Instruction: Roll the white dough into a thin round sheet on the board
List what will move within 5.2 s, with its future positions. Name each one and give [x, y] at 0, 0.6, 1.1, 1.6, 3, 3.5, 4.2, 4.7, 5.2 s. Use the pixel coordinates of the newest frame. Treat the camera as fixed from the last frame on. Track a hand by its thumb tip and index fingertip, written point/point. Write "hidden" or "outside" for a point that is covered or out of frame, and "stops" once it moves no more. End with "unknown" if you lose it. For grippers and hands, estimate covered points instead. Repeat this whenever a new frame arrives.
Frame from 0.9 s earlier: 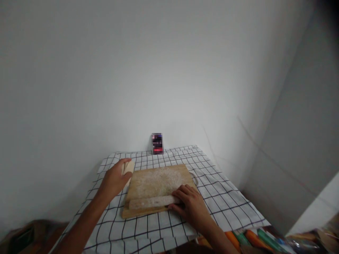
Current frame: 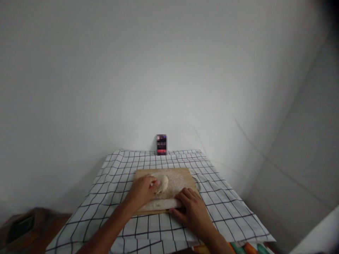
floured wooden rolling pin: [160, 205] [160, 176] [161, 180] [161, 180] [161, 180] [162, 183] [162, 181] [162, 181] [162, 185]
left hand: [158, 182]/[159, 184] [150, 167]/[152, 167] [152, 171]/[155, 172] [152, 171]/[155, 168] [150, 173]/[154, 169] [150, 175]/[152, 168] [155, 170]/[157, 164] [151, 174]/[154, 169] [152, 175]/[154, 171]
right hand: [172, 210]/[175, 202] [166, 175]/[179, 183] [174, 170]/[176, 177] [173, 172]/[176, 180] [175, 173]/[175, 178] [176, 174]/[177, 182] [175, 175]/[173, 175] [174, 174]/[172, 174] [171, 172]/[170, 175]

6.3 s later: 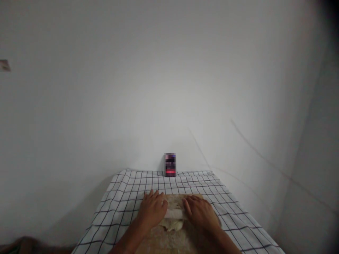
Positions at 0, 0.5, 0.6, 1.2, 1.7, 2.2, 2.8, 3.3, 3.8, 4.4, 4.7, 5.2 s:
floured wooden rolling pin: [174, 214] [173, 221] [174, 225] [174, 218] [176, 226] [175, 220] [176, 227] [174, 237] [176, 249] [173, 248] [169, 222] [173, 215]
left hand: [164, 205]/[165, 202] [160, 209]/[163, 200] [161, 209]/[165, 201] [163, 204]/[164, 199] [163, 205]/[165, 197] [164, 204]/[166, 199] [165, 206]/[167, 201] [162, 223]/[165, 211] [161, 214]/[165, 205] [176, 207]/[174, 207] [167, 199]/[166, 207] [163, 192]/[161, 195]
right hand: [185, 204]/[185, 209] [186, 211]/[183, 211] [186, 214]/[184, 212] [188, 211]/[187, 216] [189, 216]/[186, 216] [190, 214]/[187, 216] [189, 213]/[186, 214] [189, 237]/[184, 225] outside/[192, 244] outside/[193, 244] [185, 231]/[190, 228] [183, 199]/[183, 206]

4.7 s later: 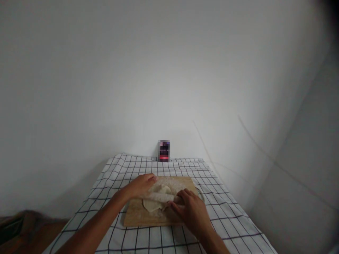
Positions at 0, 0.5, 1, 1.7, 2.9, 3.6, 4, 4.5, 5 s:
white dough: [157, 200] [160, 199] [159, 199] [161, 198] [163, 199] [162, 199] [163, 196] [162, 197] [159, 199]
floured wooden rolling pin: [159, 198] [163, 192] [162, 196] [164, 202] [165, 210] [164, 213] [166, 207] [164, 213] [159, 217]
left hand: [158, 179]/[157, 186] [155, 173]/[153, 176] [155, 179]/[154, 178] [155, 188]/[155, 182] [155, 194]/[156, 185] [155, 196]/[157, 186] [156, 194]/[157, 185] [153, 204]/[155, 192] [164, 199]/[169, 185]
right hand: [172, 204]/[177, 203] [173, 180]/[173, 186] [174, 183]/[174, 189] [177, 189]/[175, 190] [178, 201]/[173, 197] [176, 202]/[172, 197] [176, 201]/[174, 195] [170, 223]/[175, 212] [172, 224]/[179, 215]

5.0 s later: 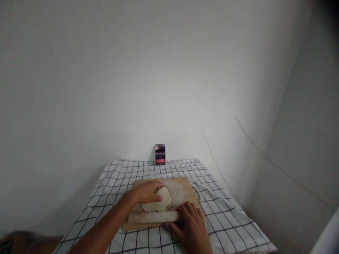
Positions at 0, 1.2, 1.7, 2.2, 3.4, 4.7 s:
floured wooden rolling pin: [157, 217] [163, 195] [160, 200] [163, 200] [162, 207] [160, 213]
left hand: [161, 200]/[165, 186] [151, 178]/[151, 183] [163, 176]/[162, 181] [163, 177]/[162, 178] [153, 187]/[157, 178] [146, 202]/[145, 185]
right hand: [170, 223]/[176, 214] [171, 206]/[177, 214] [167, 201]/[175, 220] [171, 202]/[172, 206] [165, 213]/[171, 197] [163, 218]/[169, 199]

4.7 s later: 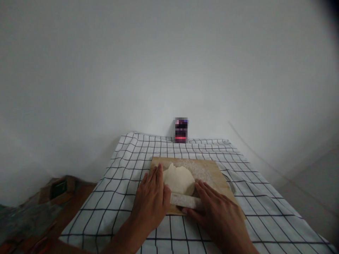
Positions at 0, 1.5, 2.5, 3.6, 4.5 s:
white dough: [178, 181] [184, 181] [185, 184] [183, 181] [183, 182]
floured wooden rolling pin: [183, 201] [186, 214] [186, 178] [185, 190] [183, 191]
left hand: [166, 186]/[164, 166] [175, 170]/[176, 166] unknown
right hand: [186, 206]/[193, 185] [211, 225]/[206, 216] [208, 176]/[200, 173] [202, 186]/[196, 180] [201, 191]/[196, 186]

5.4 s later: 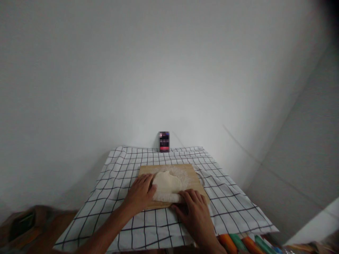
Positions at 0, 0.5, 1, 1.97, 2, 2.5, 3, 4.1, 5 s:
floured wooden rolling pin: [165, 197] [162, 205] [161, 205] [162, 205] [161, 205] [166, 175] [167, 176] stops
left hand: [155, 184]/[155, 176] [169, 176]/[166, 169] [180, 174]/[175, 172] [170, 182]/[172, 175] [169, 180]/[171, 175] [157, 169]/[160, 169] [156, 166]/[158, 162] [156, 172]/[157, 165] [160, 165]/[160, 166]
right hand: [175, 205]/[178, 196] [176, 209]/[179, 201] [174, 208]/[180, 200] [176, 210]/[179, 200] [176, 209]/[179, 200] [173, 172]/[184, 178] [177, 164]/[178, 169] [179, 169]/[177, 170] [179, 164]/[179, 169]

